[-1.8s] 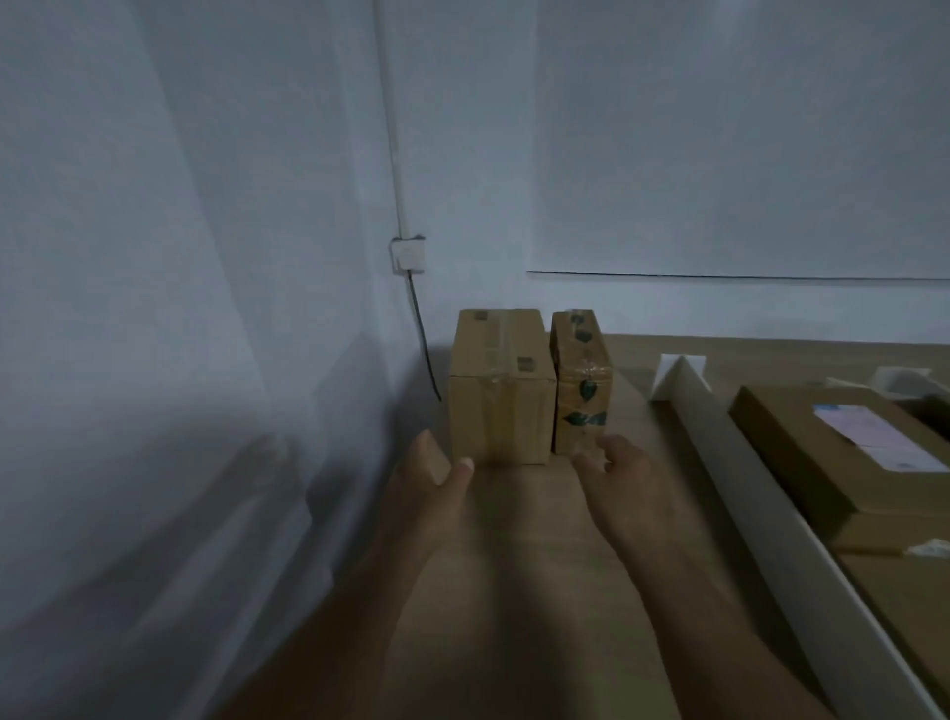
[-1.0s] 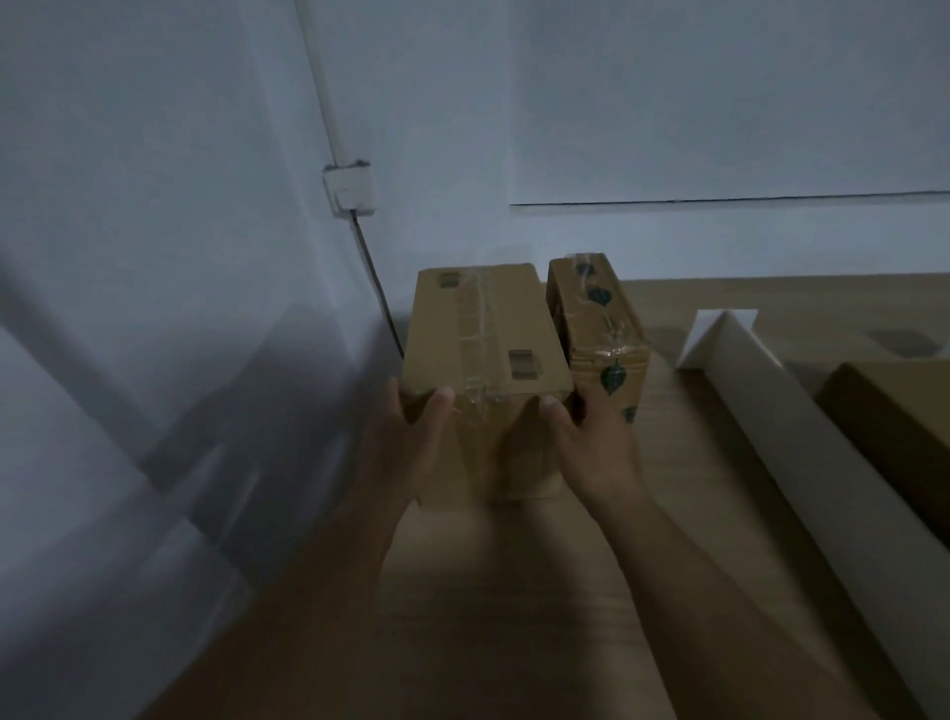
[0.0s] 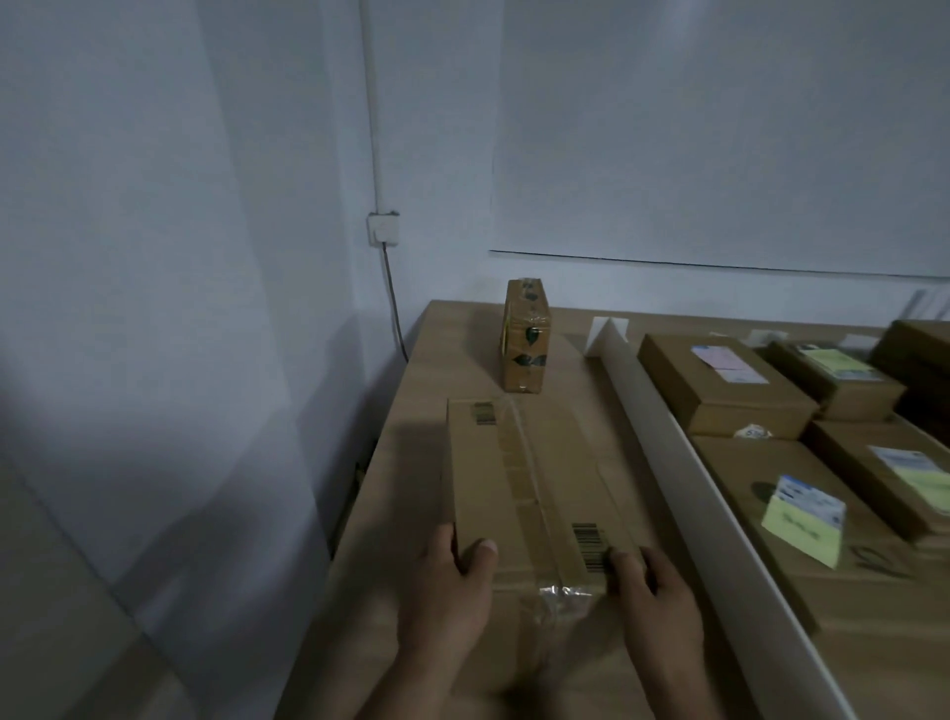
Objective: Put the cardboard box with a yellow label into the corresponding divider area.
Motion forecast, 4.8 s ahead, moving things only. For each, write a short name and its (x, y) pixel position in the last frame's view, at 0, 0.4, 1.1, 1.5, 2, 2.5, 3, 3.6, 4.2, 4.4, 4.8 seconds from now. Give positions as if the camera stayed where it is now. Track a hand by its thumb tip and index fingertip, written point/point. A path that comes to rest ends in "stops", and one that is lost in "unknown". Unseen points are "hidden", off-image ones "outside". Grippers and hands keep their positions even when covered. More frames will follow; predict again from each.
large cardboard box with pink note: (527, 531) (558, 536) (544, 526) (506, 547) (502, 477) (549, 418) (857, 420) hidden hidden outside outside
left hand: (486, 535)/(472, 531) (505, 532)/(485, 485) (486, 485)/(479, 508) (455, 521)/(450, 519) (458, 513)/(457, 480) (477, 487)/(470, 436) (718, 484)/(701, 413) outside outside outside outside
right hand: (612, 551)/(617, 562) (640, 538)/(636, 532) (533, 515)/(512, 514) (573, 505)/(588, 506) (574, 500)/(569, 473) (636, 486)/(654, 437) outside unknown

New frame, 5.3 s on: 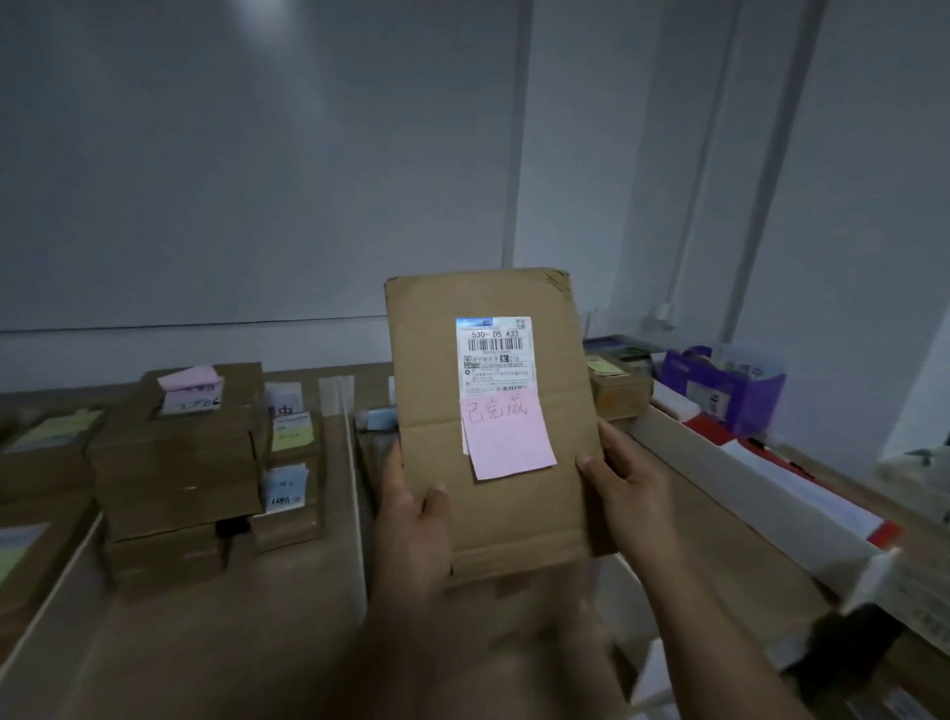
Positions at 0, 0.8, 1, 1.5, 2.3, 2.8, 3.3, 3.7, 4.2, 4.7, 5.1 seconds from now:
large cardboard box with pink note: (494, 423) (476, 419) (475, 431) (474, 430) (370, 432) stops
left hand: (438, 476)/(404, 427) (464, 419)/(438, 396) (464, 417)/(438, 404) (439, 407)/(396, 391) outside unknown
right hand: (583, 453)/(590, 411) (570, 410)/(566, 383) (558, 408)/(563, 383) (541, 386)/(563, 351) outside unknown

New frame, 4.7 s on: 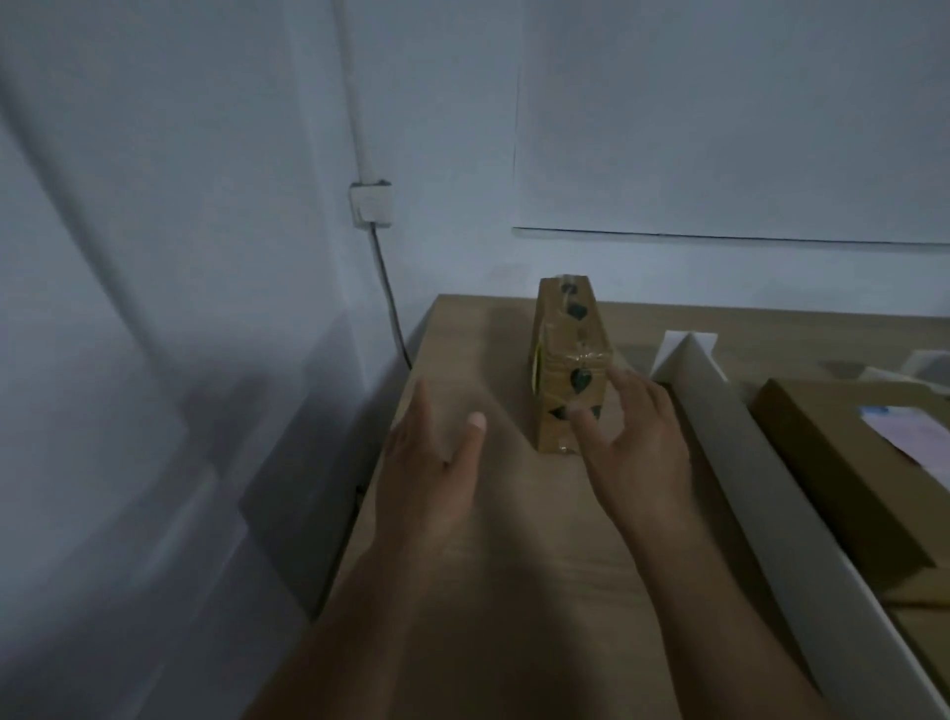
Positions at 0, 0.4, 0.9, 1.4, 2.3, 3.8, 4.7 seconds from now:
flat cardboard box with yellow note: (568, 362) (571, 362) (557, 387) (510, 544) (527, 643) outside hidden
left hand: (479, 409)/(421, 365) (520, 347)/(503, 335) (527, 372)/(552, 371) (546, 715)/(566, 624) (467, 657)/(409, 606) unknown
right hand: (575, 400)/(608, 357) (583, 357)/(629, 334) (557, 402)/(578, 374) (576, 674)/(598, 641) (615, 655)/(663, 624) unknown

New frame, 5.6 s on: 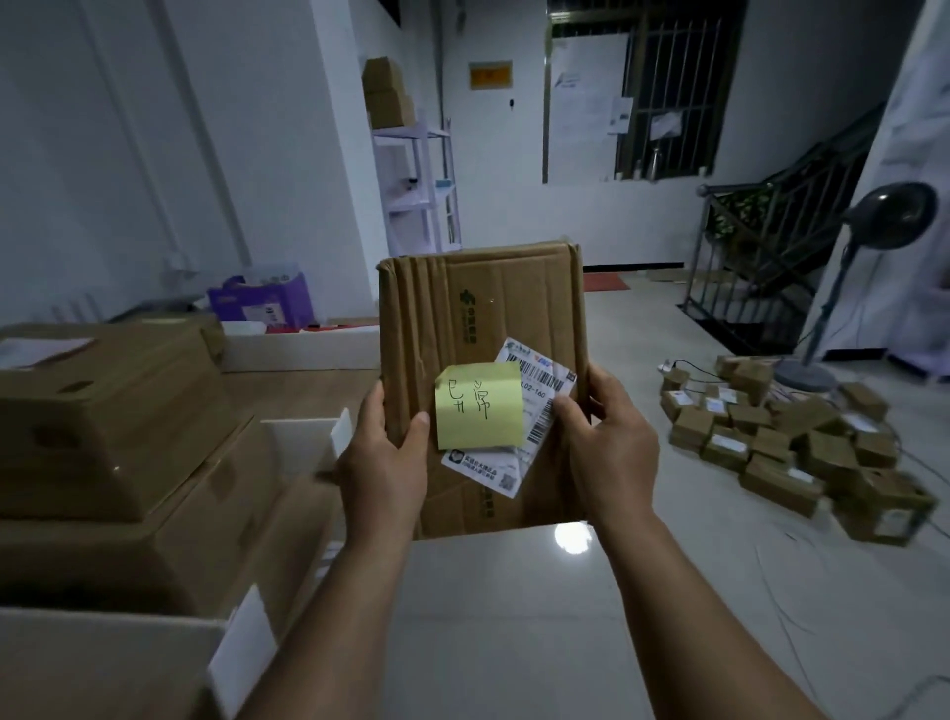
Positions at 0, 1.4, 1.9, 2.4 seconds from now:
flat cardboard box with yellow note: (484, 389) (313, 294) (282, 331) (275, 371)
left hand: (420, 407)/(373, 369) (293, 307)/(257, 300) (265, 341)/(234, 344) (252, 379)/(245, 388)
right hand: (557, 394)/(579, 359) (337, 280)/(334, 270) (300, 312)/(291, 309) (276, 348)/(278, 354)

